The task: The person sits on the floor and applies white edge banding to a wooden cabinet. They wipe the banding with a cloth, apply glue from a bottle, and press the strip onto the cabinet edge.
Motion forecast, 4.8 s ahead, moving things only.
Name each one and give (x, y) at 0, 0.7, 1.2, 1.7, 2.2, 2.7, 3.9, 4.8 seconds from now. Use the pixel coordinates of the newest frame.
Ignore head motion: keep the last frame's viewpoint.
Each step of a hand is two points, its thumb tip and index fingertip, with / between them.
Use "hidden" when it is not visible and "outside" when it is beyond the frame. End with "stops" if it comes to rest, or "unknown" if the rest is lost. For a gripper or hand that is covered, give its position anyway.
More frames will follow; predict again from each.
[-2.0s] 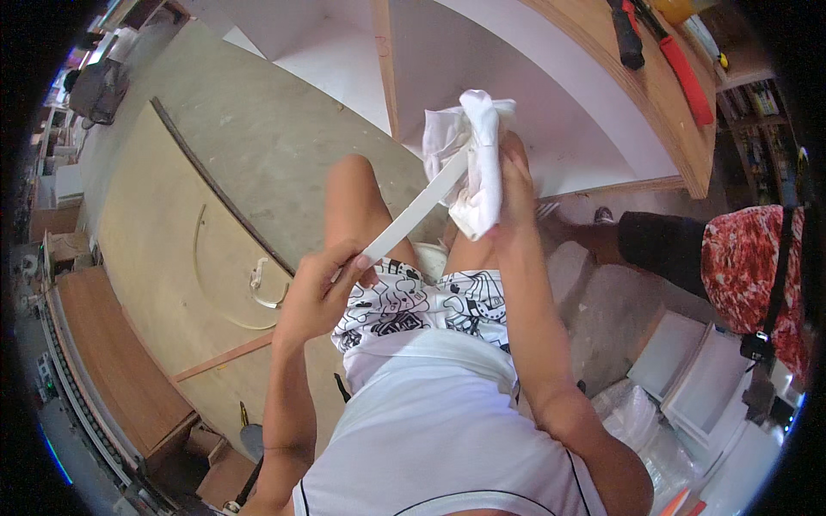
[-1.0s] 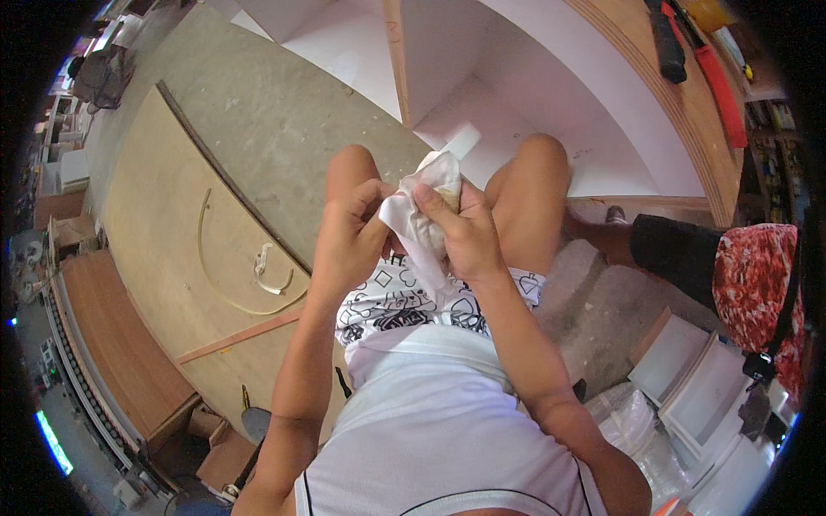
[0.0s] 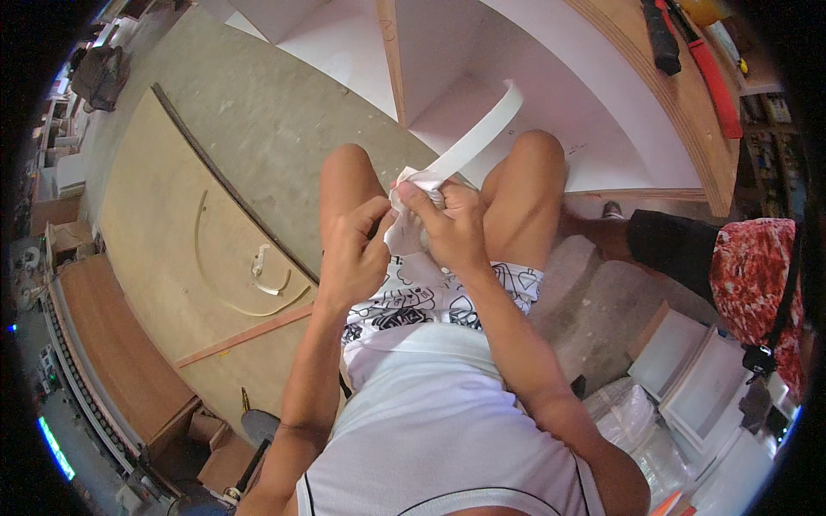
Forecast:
white wiping cloth: (413, 230) (429, 167) (411, 189) (362, 208) (390, 205) (414, 206) (452, 255) (458, 238)
white edge banding strip: (467, 144) (372, 219) (291, 217) (370, 103) (375, 143) (373, 226) outside outside
left hand: (392, 216)/(398, 220) (316, 292)/(326, 313) (236, 294)/(227, 308) (308, 161)/(299, 128) (341, 214)/(345, 238) (350, 274)/(340, 304) outside unknown
right hand: (405, 188)/(401, 184) (424, 135)/(430, 133) (384, 160)/(368, 115) (349, 126)/(347, 131) (411, 138)/(375, 160) (405, 136)/(418, 149) (459, 205)/(440, 224) (471, 199)/(450, 200)

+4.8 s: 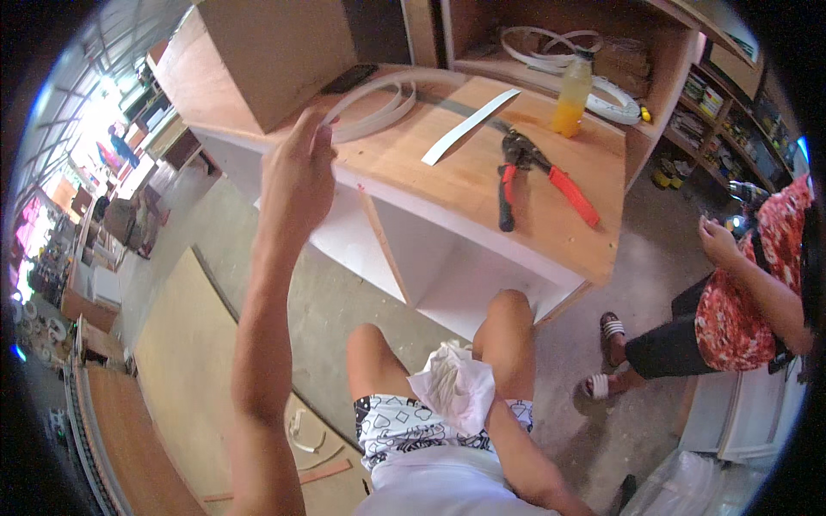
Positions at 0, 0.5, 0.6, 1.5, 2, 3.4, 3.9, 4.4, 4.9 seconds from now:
white wiping cloth: (454, 384) (372, 370) (384, 356) (399, 384) (406, 384) (452, 311) (398, 393) (420, 342) (411, 380)
white edge banding strip: (361, 92) (370, 316) (367, 332) (388, 329) (395, 334) (402, 362) (346, 380) (378, 309) (404, 326)
left hand: (328, 138)/(329, 113) (355, 363)/(352, 339) (346, 373)/(346, 362) (366, 361)/(373, 368) (377, 366)/(380, 373) (362, 400)/(366, 417) (346, 379)/(339, 377) (363, 361)/(368, 364) (386, 366)/(385, 375)
right hand: (459, 355)/(443, 359) (366, 329)/(358, 333) (382, 306)/(372, 314) (400, 340)/(380, 347) (405, 349)/(384, 348) (451, 283)/(455, 287) (373, 369)/(363, 352) (425, 303)/(410, 306) (407, 345)/(389, 350)

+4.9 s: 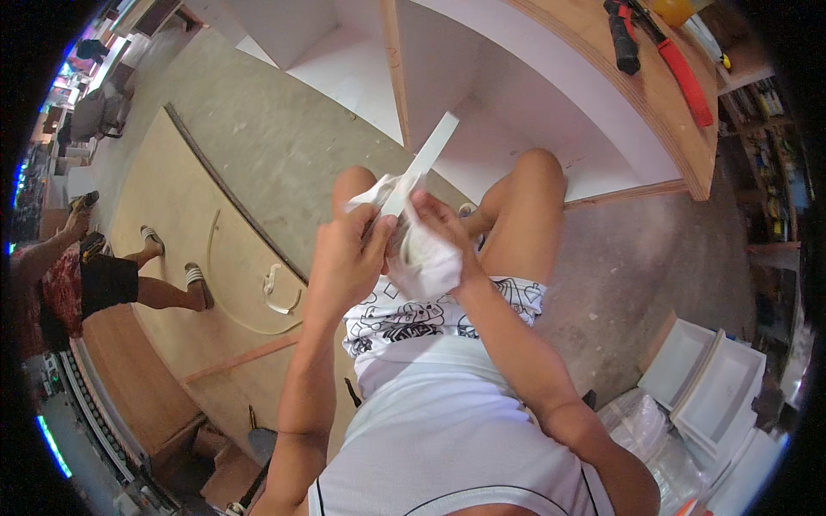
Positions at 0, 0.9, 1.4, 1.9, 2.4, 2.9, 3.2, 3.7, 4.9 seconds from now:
white wiping cloth: (418, 245) (476, 198) (403, 251) (435, 213) (415, 229) (385, 241) (413, 216) (442, 221) (446, 201)
white edge banding strip: (418, 168) (304, 189) (353, 154) (387, 172) (381, 132) (445, 140) (381, 233) outside outside
left hand: (386, 222)/(382, 235) (308, 265)/(327, 263) (338, 167)/(343, 158) (322, 205)/(326, 198) (333, 216)/(344, 227) (375, 247)/(385, 266) (328, 306)/(339, 330) (201, 184)/(214, 175) outside
right hand: (420, 196)/(392, 199) (474, 157)/(476, 169) (401, 210)/(391, 214) (442, 142)/(436, 150) (449, 173)/(400, 178) (385, 195)/(383, 217) (404, 168)/(412, 185) (441, 176)/(443, 202) (479, 164)/(447, 154)

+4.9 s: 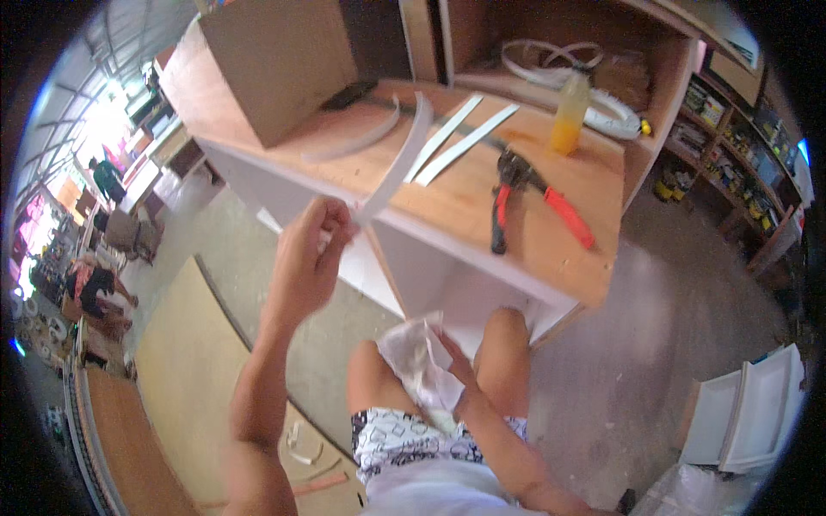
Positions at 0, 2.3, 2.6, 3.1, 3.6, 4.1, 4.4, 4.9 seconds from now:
white wiping cloth: (421, 364) (434, 330) (335, 403) (399, 359) (407, 385) (381, 402) (387, 403) (406, 357)
white edge banding strip: (403, 161) (314, 417) (326, 398) (374, 361) (385, 334) (399, 332) (419, 321) (379, 405)
left hand: (349, 230)/(345, 222) (295, 466)/(288, 471) (299, 424)/(294, 415) (353, 402)/(357, 399) (363, 390)/(370, 396) (368, 395)/(368, 395) (374, 403)/(375, 410) (356, 449)/(364, 463)
right hand: (441, 333)/(417, 330) (420, 306)/(421, 302) (333, 402)/(321, 388) (405, 309)/(396, 316) (409, 341)/(378, 347) (374, 373)/(365, 380) (380, 366)/(376, 375) (400, 328)/(410, 335)

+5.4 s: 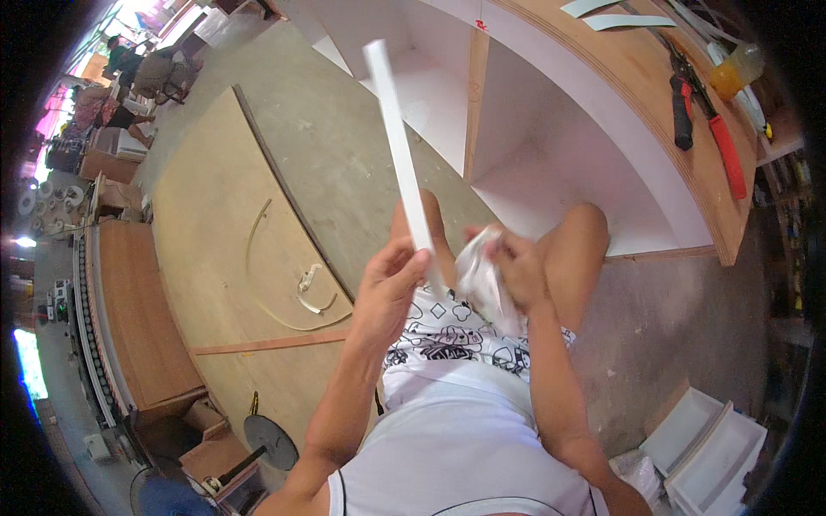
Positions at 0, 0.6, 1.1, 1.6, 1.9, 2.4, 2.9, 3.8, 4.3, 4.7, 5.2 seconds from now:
white wiping cloth: (485, 277) (563, 257) (486, 271) (470, 253) (530, 204) (480, 274) (480, 273) (463, 203) (400, 268) (419, 220) (515, 164)
white edge banding strip: (401, 161) (436, 219) (471, 204) (480, 218) (429, 289) outside outside stops
white edge banding strip: hidden hidden hidden hidden hidden outside outside (491, 97) (392, 146) (397, 258) (353, 289)
left hand: (423, 252)/(431, 242) (380, 219)/(381, 194) (438, 254)/(445, 265) (442, 287)/(443, 304) (359, 350)/(358, 363) outside outside (414, 193)/(422, 202) (388, 271)/(404, 272) (374, 316)/(387, 324) (324, 344)/(321, 347)
right hand: (479, 242)/(471, 234) (537, 233)/(534, 224) (513, 220)/(444, 242) (467, 211)/(466, 223) (537, 169)/(530, 186) (476, 237)/(472, 250) (493, 235)/(476, 245) (504, 177)/(432, 165) (380, 244)/(390, 246) (404, 196)/(417, 201) (506, 141)/(502, 136)

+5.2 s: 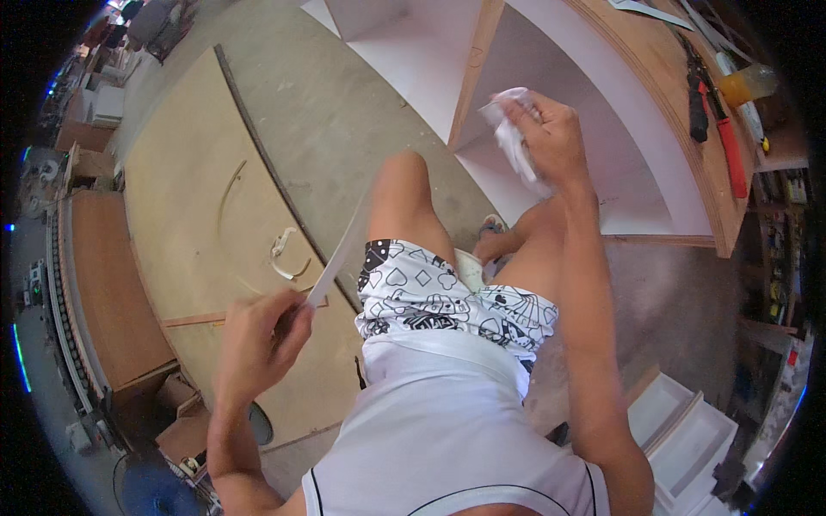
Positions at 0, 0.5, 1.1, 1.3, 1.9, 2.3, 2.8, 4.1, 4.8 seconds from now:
white wiping cloth: (514, 132) (460, 192) (422, 230) (404, 241) (424, 201) (530, 147) (381, 208) (482, 156) (477, 265)
white edge banding strip: (338, 252) (473, 102) (439, 135) (445, 164) (417, 202) (388, 255) (349, 203) (426, 227) outside
left hand: (304, 314)/(301, 317) (377, 156)/(359, 83) (385, 202)/(394, 222) (395, 216)/(396, 241) (370, 276)/(375, 305) (293, 326)/(295, 353) (326, 218)/(323, 192) (363, 296)/(364, 314) (372, 74)/(375, 58)
right hand: (507, 108)/(502, 104) (459, 109)/(443, 116) (456, 181)/(400, 194) (413, 209)/(384, 216) (417, 167)/(421, 174) (533, 113)/(524, 133) (366, 213)/(369, 187) (493, 125)/(487, 139) (509, 225)/(484, 224)

